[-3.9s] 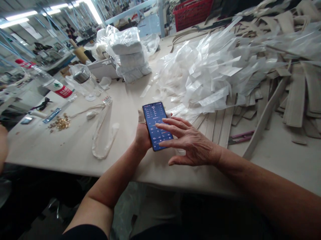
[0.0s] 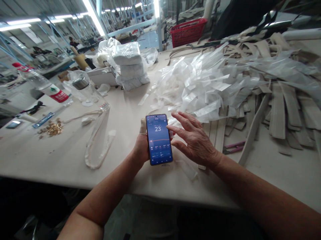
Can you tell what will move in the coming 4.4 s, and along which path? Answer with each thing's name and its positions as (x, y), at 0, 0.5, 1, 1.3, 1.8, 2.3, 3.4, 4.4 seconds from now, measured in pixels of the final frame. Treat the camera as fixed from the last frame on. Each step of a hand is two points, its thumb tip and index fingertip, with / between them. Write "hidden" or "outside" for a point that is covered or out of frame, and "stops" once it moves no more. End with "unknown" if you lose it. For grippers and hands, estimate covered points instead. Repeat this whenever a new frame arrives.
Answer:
left hand: (142, 120)/(168, 123) (142, 121)/(167, 125) (142, 120)/(167, 124) (141, 120)/(168, 123) (141, 120)/(167, 123) (141, 119)/(166, 122) (138, 119)/(165, 121) (136, 119)/(162, 119)
right hand: (170, 143)/(167, 127) (170, 143)/(167, 127) (170, 142)/(166, 127) (170, 142)/(166, 127) (170, 143)/(166, 127) (171, 144)/(165, 131) (167, 158)/(163, 142) (167, 161)/(162, 143)

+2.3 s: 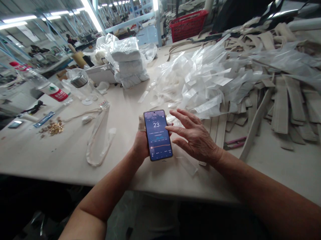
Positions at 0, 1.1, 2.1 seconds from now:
right hand: (171, 141)/(165, 128) (167, 155)/(163, 139) (168, 158)/(162, 140)

